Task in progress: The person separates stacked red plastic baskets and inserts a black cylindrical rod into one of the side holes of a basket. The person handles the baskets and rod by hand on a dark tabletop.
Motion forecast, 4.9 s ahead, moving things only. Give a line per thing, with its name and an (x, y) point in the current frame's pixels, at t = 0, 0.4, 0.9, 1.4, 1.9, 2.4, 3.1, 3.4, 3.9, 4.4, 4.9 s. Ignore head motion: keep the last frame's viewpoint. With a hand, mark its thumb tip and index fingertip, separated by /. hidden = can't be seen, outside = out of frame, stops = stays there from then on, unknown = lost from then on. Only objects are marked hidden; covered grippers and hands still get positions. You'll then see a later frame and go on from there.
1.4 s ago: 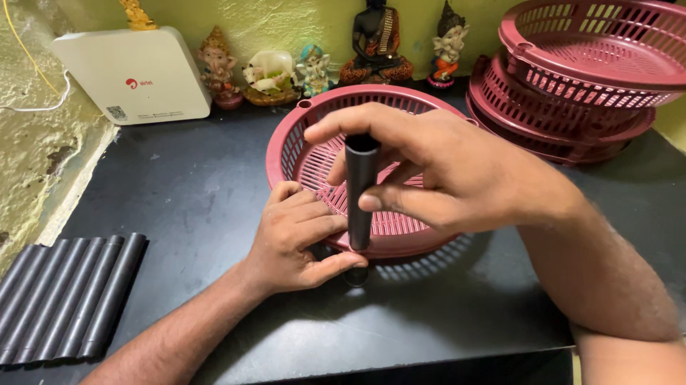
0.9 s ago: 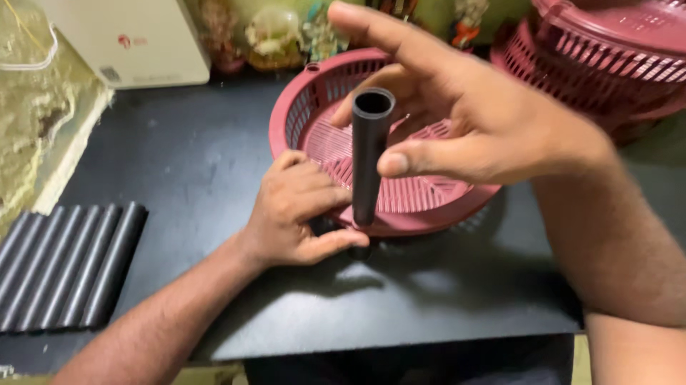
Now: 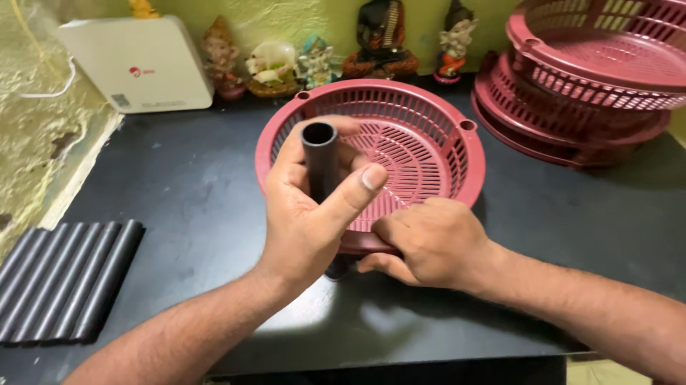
left hand: (374, 170)/(347, 141) (367, 159)/(349, 190) (372, 195)/(344, 198) (368, 177)/(353, 162) (395, 157)/(350, 180) (379, 182)/(345, 192) (363, 180)/(342, 158) (386, 147)/(346, 185) (379, 176)/(344, 192) (356, 192)/(330, 193) (386, 152)/(354, 174)

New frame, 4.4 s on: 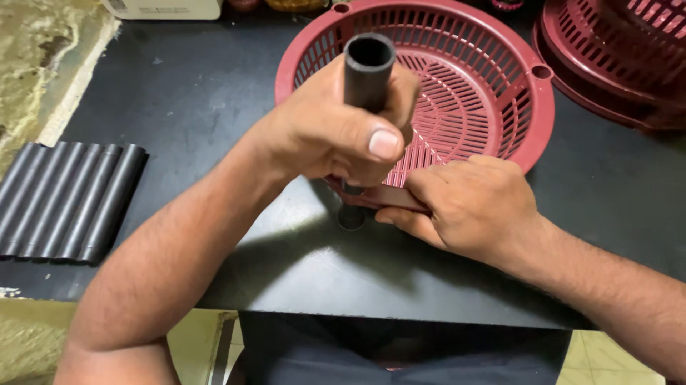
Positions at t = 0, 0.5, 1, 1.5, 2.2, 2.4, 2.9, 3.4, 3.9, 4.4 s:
red plastic basket: (415, 103) (409, 107) (417, 107) (416, 104) (407, 109) (407, 118) (412, 112) (414, 113) (421, 103) (412, 116)
black cylindrical rod: (362, 118) (361, 123) (368, 132) (364, 129) (356, 146) (350, 158) (353, 156) (367, 139) (386, 123) (292, 115)
left hand: (395, 140)/(360, 139) (442, 92)/(394, 117) (427, 128)/(383, 138) (372, 170)/(351, 160) (421, 125)/(373, 155) (413, 116)/(370, 162) (411, 178)/(375, 174) (409, 168)/(387, 163) (283, 119)/(290, 121) (346, 79)/(321, 123)
right hand: (382, 219)/(430, 204) (381, 218)/(415, 190) (386, 221)/(432, 204) (382, 227)/(424, 203) (377, 232)/(424, 213) (375, 236)/(421, 219) (381, 229)/(407, 197) (387, 232)/(420, 202) (522, 212)/(498, 143) (437, 244)/(456, 201)

